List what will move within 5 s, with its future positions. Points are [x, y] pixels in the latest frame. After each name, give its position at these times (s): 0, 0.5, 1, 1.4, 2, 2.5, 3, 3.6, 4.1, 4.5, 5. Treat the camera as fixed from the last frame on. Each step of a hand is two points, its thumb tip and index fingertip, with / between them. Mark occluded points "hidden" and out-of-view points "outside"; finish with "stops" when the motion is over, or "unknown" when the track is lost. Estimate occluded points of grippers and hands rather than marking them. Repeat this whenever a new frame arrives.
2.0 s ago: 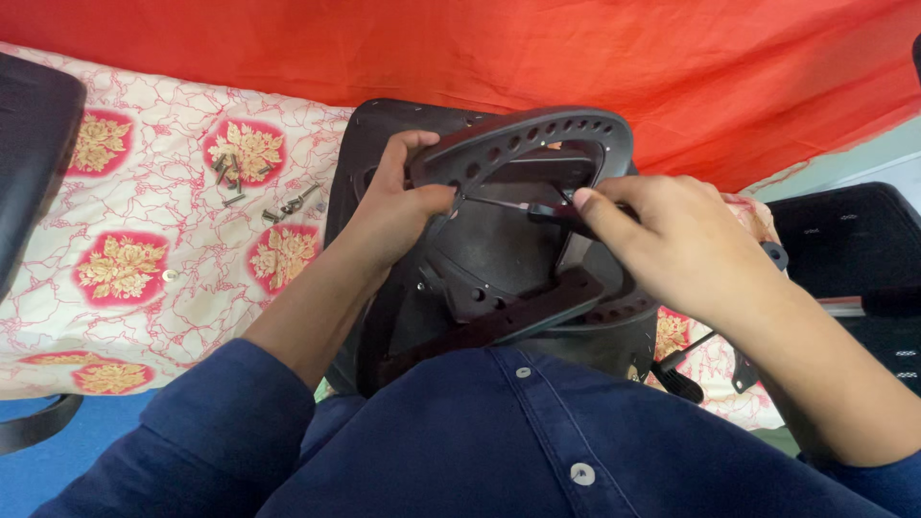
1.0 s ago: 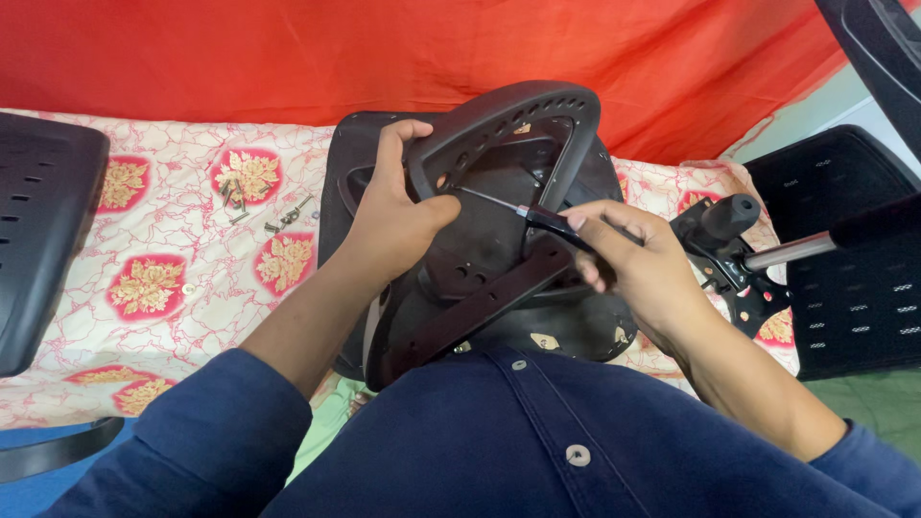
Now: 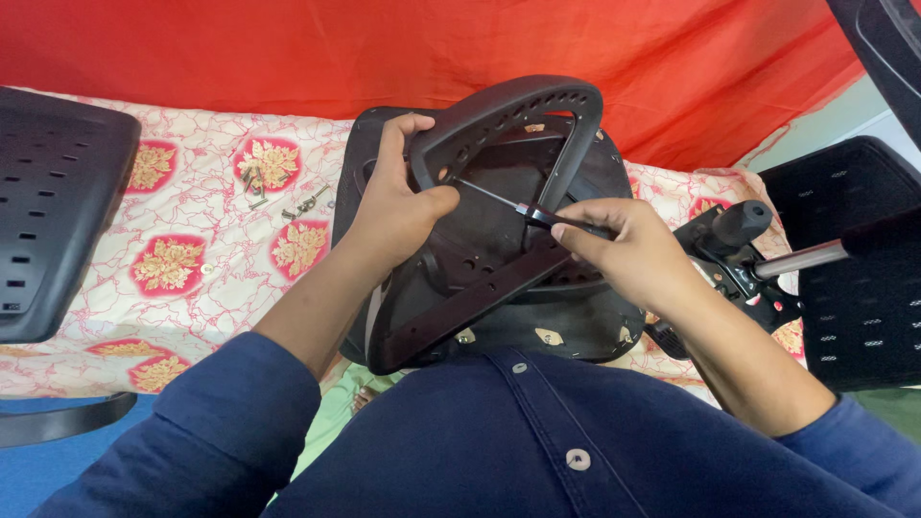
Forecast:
black plastic loop armrest with holes: [472, 127] [475, 143] [453, 159] [434, 178] [426, 181] [427, 176] [410, 187] [422, 185] [417, 191] [427, 186] [424, 197]
black-handled screwdriver: [538, 214] [533, 221] [493, 184] [468, 166] [437, 178] [453, 181] [424, 182] [439, 177] [431, 190] [440, 185] [427, 200]
left hand: [451, 198]/[433, 127] [444, 199]/[424, 146] [411, 209]/[397, 172] [410, 209]/[398, 171] [405, 206]/[390, 163] [391, 210]/[384, 169] [386, 211]/[379, 168] [385, 212]/[388, 173] [404, 222]/[394, 175] [407, 217]/[380, 177] [409, 216]/[381, 180]
right hand: [560, 235]/[552, 236] [547, 245]/[566, 219] [489, 199]/[510, 162] [458, 195]/[458, 174] [436, 135]/[438, 146] [477, 118]/[457, 165] [429, 142]/[421, 161] [450, 113]/[426, 157] [419, 148]/[431, 152] [450, 129]/[426, 148] [414, 149]/[408, 200]

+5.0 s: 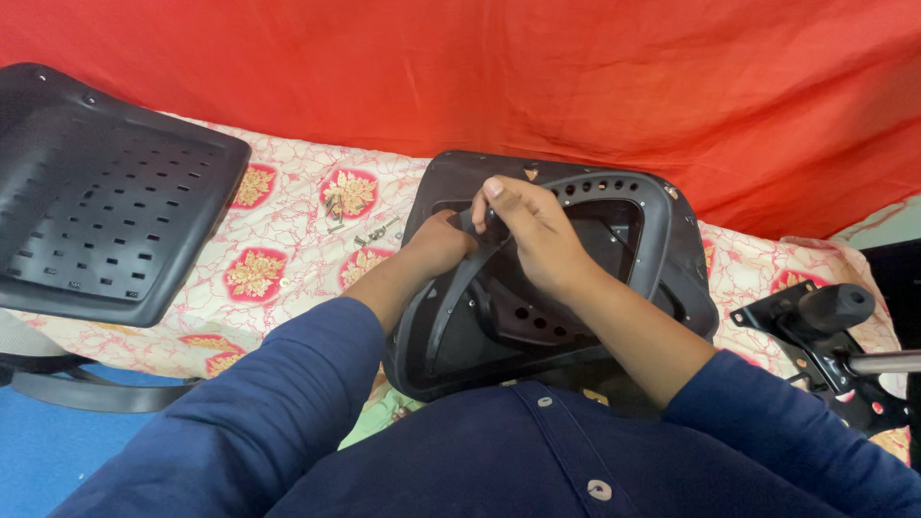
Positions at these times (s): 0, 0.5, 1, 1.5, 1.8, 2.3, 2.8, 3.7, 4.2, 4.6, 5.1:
black plastic loop armrest with holes: [489, 233] [480, 226] [500, 215] [530, 211] [539, 208] [534, 191] [531, 162] [537, 159] stops
black-handled screwdriver: [497, 227] [504, 200] [558, 192] [573, 223] [570, 223] [562, 228] [593, 231] [590, 248] stops
left hand: [473, 247]/[453, 213] [462, 253]/[442, 200] [459, 244]/[476, 222] [481, 247]/[498, 229] [489, 244]/[509, 232] [486, 223]/[493, 199] [495, 204]/[489, 175] [503, 213]/[498, 174] [502, 208]/[496, 174] stops
right hand: [492, 183]/[480, 226] [482, 200]/[501, 194] [543, 196]/[536, 182] [557, 224]/[563, 220] [563, 235]/[588, 203] [574, 226]/[583, 213] [629, 236]/[624, 229] [605, 274]/[625, 253] [607, 274]/[626, 251] [633, 256]/[623, 247] [617, 257]/[619, 249]

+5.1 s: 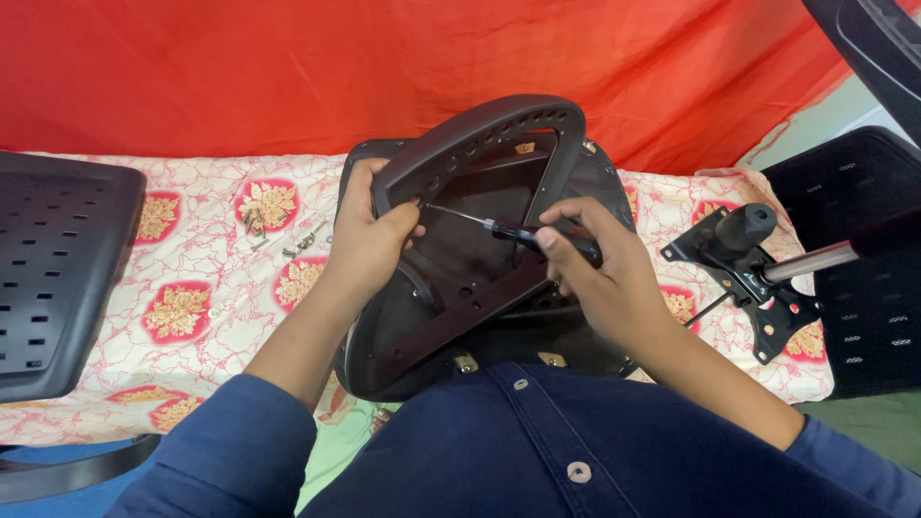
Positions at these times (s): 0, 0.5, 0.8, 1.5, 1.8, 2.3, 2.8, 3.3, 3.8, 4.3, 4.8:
left hand: [416, 204]/[403, 176] [414, 203]/[401, 178] [412, 201]/[396, 175] [408, 208]/[394, 166] [412, 209]/[393, 168] [412, 209]/[388, 179] [405, 210]/[381, 181] [413, 208]/[389, 175] [415, 212]/[388, 180] [412, 204]/[395, 175] [413, 207]/[399, 182]
right hand: [544, 241]/[545, 232] [543, 237]/[547, 224] [537, 251]/[548, 223] [540, 253]/[544, 232] [570, 224]/[543, 229] [569, 223]/[543, 237] [568, 214]/[537, 235] [553, 238]/[553, 232] [558, 235]/[557, 230] [571, 208]/[536, 234] [549, 239]/[547, 223]

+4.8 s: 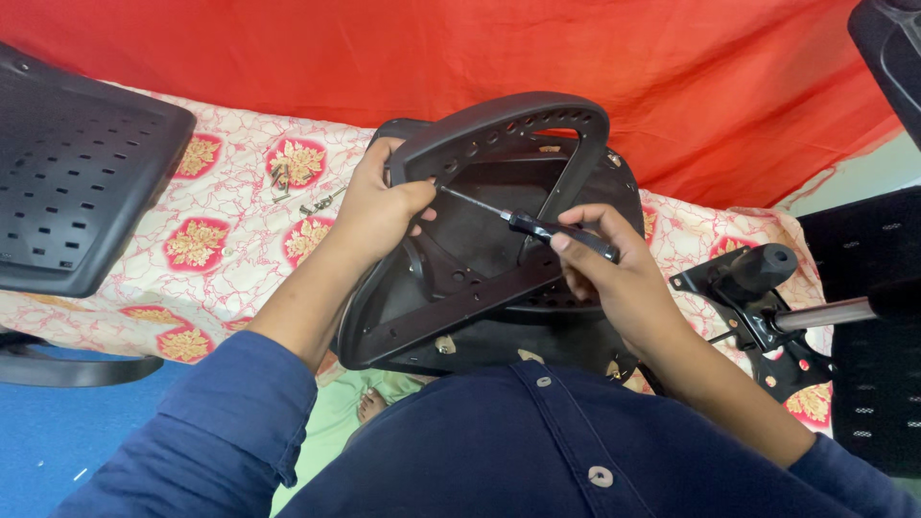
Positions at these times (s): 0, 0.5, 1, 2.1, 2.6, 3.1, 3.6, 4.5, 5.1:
black-handled screwdriver: [531, 226] [525, 224] [520, 228] [516, 228] [526, 240] [517, 251] [524, 252] [509, 243] [512, 251]
right hand: [560, 242]/[561, 226] [546, 259]/[556, 229] [555, 241]/[549, 231] [533, 266]/[560, 236] [564, 250]/[549, 248] [530, 298]/[535, 256] [553, 258]/[532, 253] [520, 267]/[512, 249] [521, 276]/[518, 249]

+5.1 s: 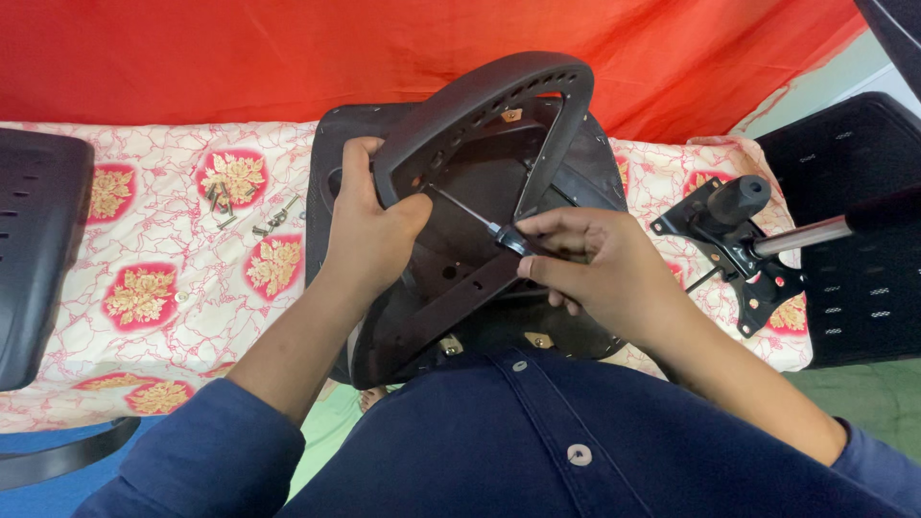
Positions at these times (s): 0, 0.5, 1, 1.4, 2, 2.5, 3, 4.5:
black plastic loop armrest with holes: [448, 112] [449, 111] [448, 114] [446, 111] [447, 111] [438, 119] [432, 145] [447, 157]
black-handled screwdriver: [514, 242] [517, 236] [525, 225] [527, 221] [510, 241] [537, 234] [575, 211] [570, 219]
left hand: [419, 200]/[389, 152] [420, 199]/[395, 154] [419, 204]/[395, 154] [419, 203]/[392, 150] [421, 199]/[395, 149] [410, 185]/[391, 151] [388, 198]/[381, 168] [392, 164]/[413, 191]
right hand: [530, 268]/[519, 237] [539, 263]/[536, 255] [544, 261]/[534, 217] [546, 246]/[530, 216] [529, 274]/[514, 232] [552, 266]/[544, 225] [582, 238]/[579, 226] [579, 247]/[579, 227]

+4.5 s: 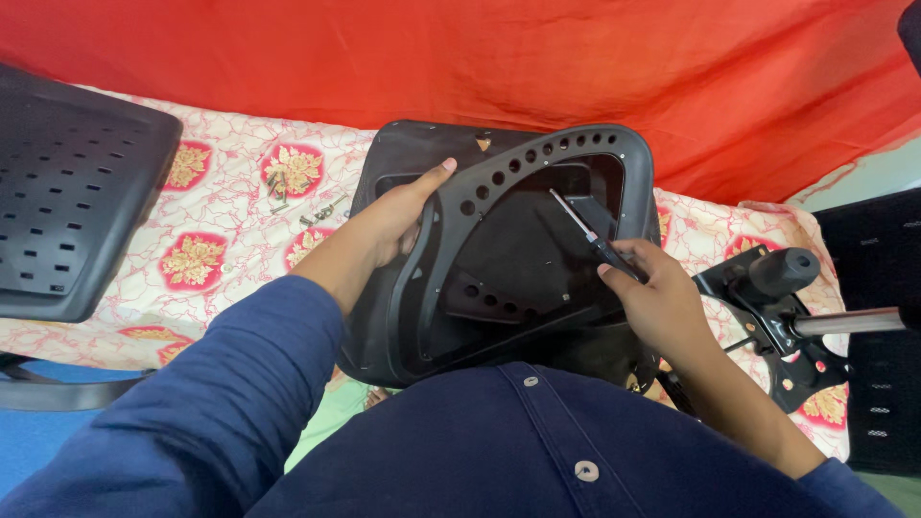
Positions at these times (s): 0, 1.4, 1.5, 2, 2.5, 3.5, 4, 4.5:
black plastic loop armrest with holes: [498, 173] [527, 164] [524, 163] [514, 159] [510, 163] [508, 164] [479, 173] [539, 147]
black-handled screwdriver: [599, 245] [610, 252] [609, 252] [591, 241] [534, 256] [496, 252] [475, 237] [454, 222]
left hand: [450, 168]/[462, 198] [488, 189]/[484, 196] [480, 200]/[481, 211] [449, 185]/[464, 228] [451, 184]/[454, 214] [458, 189]/[457, 224] [458, 189]/[463, 225] [454, 198]/[463, 216]
right hand: [603, 271]/[606, 255] [619, 279]/[623, 261] [617, 278]/[619, 261] [601, 267]/[604, 239] [548, 275]/[551, 251] [511, 250]/[513, 246] [477, 199]/[501, 199] [457, 234]/[450, 213]

